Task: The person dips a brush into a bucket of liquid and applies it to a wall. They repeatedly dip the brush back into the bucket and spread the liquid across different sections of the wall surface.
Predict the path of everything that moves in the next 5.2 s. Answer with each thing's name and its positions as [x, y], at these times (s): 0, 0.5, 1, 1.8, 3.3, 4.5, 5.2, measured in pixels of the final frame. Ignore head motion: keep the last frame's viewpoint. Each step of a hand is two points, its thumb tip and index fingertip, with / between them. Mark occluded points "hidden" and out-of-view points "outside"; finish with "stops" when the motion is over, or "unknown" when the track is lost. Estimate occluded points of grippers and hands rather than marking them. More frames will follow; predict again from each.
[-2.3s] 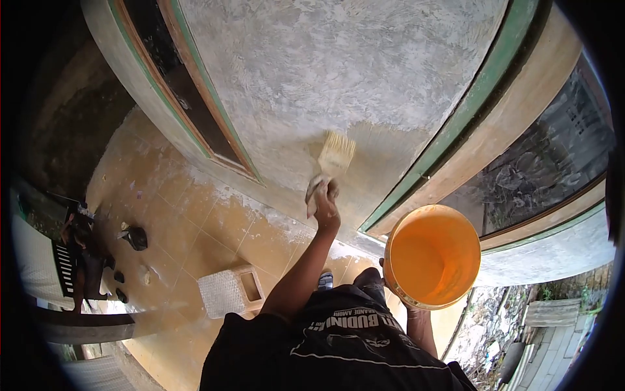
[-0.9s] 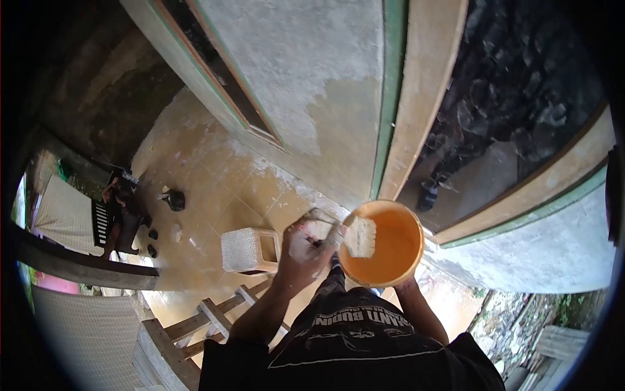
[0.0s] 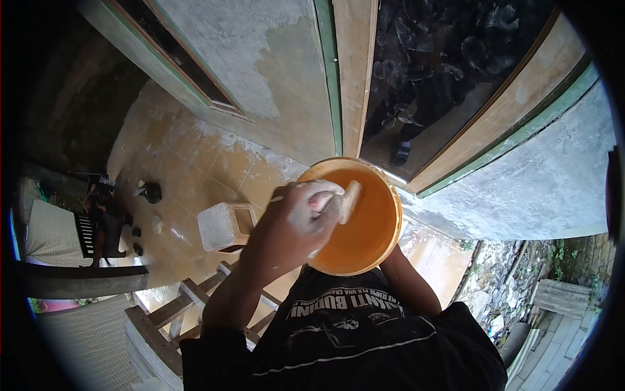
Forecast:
wide paint brush: [342, 201] [265, 201] [312, 193] [246, 183] [224, 50] [255, 85] [250, 64]
orange plastic bucket: [350, 217] [338, 212] [327, 207] [325, 179] [365, 134] [358, 136] [360, 141]
left hand: [337, 205]/[328, 191] [214, 192]/[226, 192] [322, 206]/[308, 181] [207, 174]/[217, 170] [218, 60]/[223, 57] [254, 88]/[258, 86] [247, 70]/[251, 70]

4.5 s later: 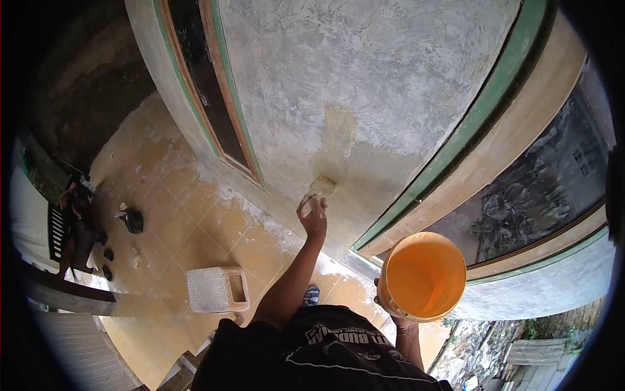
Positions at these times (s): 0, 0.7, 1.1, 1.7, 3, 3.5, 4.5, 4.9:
wide paint brush: [320, 190] [330, 172] [332, 174] [334, 172] [336, 193] [356, 145] [389, 217] [407, 223]
orange plastic bucket: [423, 277] [420, 276] [419, 276] [418, 275] [424, 275] [434, 286] [467, 331] [466, 330]
left hand: [319, 194]/[322, 192] [325, 179]/[328, 178] [330, 193]/[331, 190] [328, 188]/[333, 188] [334, 210]/[335, 205] [340, 169]/[349, 164] [386, 227]/[388, 224] [403, 241]/[406, 238]
right hand: [425, 281]/[400, 269] [422, 282]/[399, 270] [420, 280]/[393, 269] [419, 282]/[399, 269] [431, 277]/[401, 264] [435, 291]/[410, 281] [464, 338]/[451, 325] [464, 335]/[448, 324]

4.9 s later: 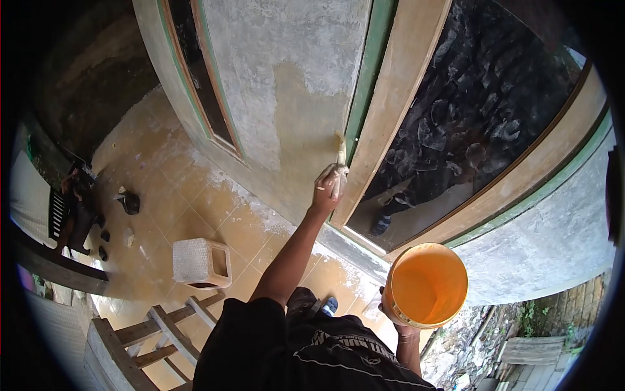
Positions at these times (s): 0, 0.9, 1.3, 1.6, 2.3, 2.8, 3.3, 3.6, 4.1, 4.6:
wide paint brush: [341, 156] [317, 162] [317, 178] [311, 126] [254, 257] [279, 236] [242, 204] [182, 169] [186, 168] [224, 161]
orange plastic bucket: [426, 285] [433, 277] [434, 275] [433, 278] [385, 268] [312, 253] hidden hidden hidden [297, 170]
left hand: [339, 175]/[342, 171] [311, 162]/[313, 162] [313, 188]/[314, 185] [306, 137]/[308, 134] [238, 257]/[246, 258] [276, 245]/[268, 226] [247, 213]/[240, 197] [167, 159]/[174, 158] [166, 165]/[172, 161] [208, 169]/[213, 164]
right hand: [423, 291]/[404, 278] [428, 285]/[411, 271] [434, 278]/[411, 267] [431, 282]/[410, 271] [396, 274]/[376, 267] [329, 243]/[310, 237] unknown

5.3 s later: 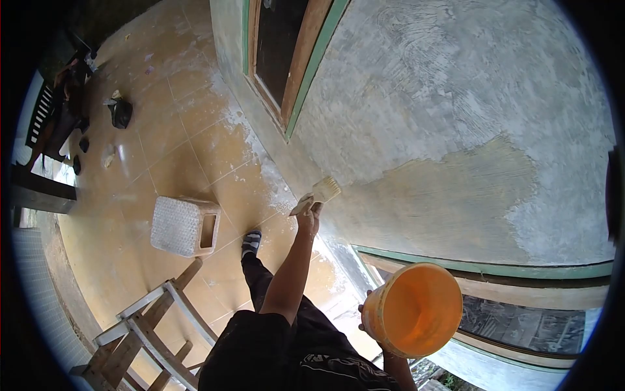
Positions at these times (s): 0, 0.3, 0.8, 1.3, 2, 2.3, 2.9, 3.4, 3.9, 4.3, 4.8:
wide paint brush: [320, 194] [325, 180] [327, 181] [337, 174] [344, 183] [304, 185] [308, 173] [319, 165] [321, 163] [324, 173] [343, 159]
orange plastic bucket: [414, 310] [412, 313] [417, 312] [416, 309] [417, 312] [418, 313] [414, 308] [408, 299] [417, 306] [414, 308] [425, 318]
left hand: [311, 200]/[310, 194] [321, 186]/[319, 179] [319, 193]/[316, 188] [329, 186]/[326, 182] [343, 194]/[339, 190] [301, 194]/[298, 191] [302, 178]/[298, 174] [310, 176]/[307, 174] [324, 174]/[325, 172] [320, 182]/[317, 179] [331, 175]/[326, 171]
right hand: [416, 305]/[385, 289] [412, 307]/[383, 291] [410, 306]/[381, 294] [411, 302]/[384, 289] [412, 303]/[378, 292] [412, 301]/[376, 290] [405, 297]/[372, 287] [396, 292]/[365, 285] [409, 299]/[377, 289] [405, 299]/[372, 288] [418, 311]/[386, 298]

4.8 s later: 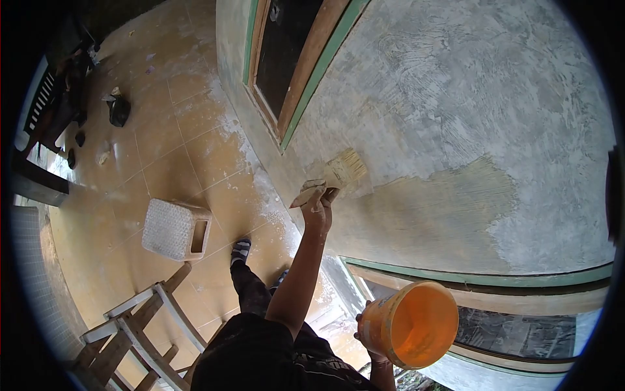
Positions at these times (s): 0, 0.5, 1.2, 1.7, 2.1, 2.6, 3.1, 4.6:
wide paint brush: [338, 174] [340, 194] [346, 196] [344, 200] [360, 183] [308, 203] [333, 198] [353, 203]
orange plastic bucket: [411, 325] [418, 329] [428, 335] [428, 328] [437, 331] hidden hidden hidden
left hand: [326, 189]/[321, 184] [339, 206]/[338, 204] [346, 207]/[347, 205] [339, 212]/[336, 210] [353, 193]/[348, 190] [305, 204]/[302, 202] [324, 216]/[324, 213] [351, 212]/[351, 206]

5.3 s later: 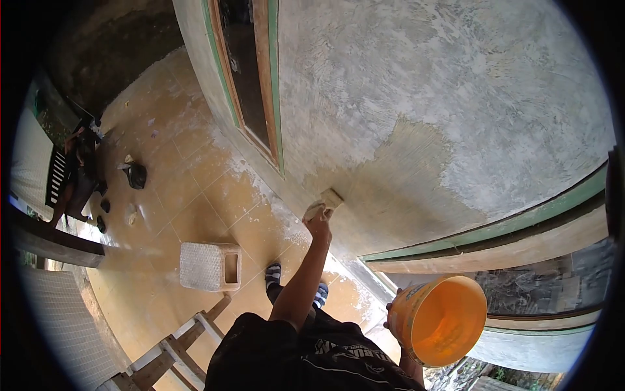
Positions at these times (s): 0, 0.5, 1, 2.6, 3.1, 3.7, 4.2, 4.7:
wide paint brush: [327, 202] [337, 170] [327, 169] [316, 200] [346, 164] [343, 173] [336, 213] [362, 224]
left hand: [323, 206]/[321, 203] [326, 183]/[321, 174] [315, 183]/[316, 173] [312, 199]/[309, 194] [328, 183]/[326, 177] [335, 185]/[332, 180] [325, 217]/[326, 212] [355, 237]/[353, 230]

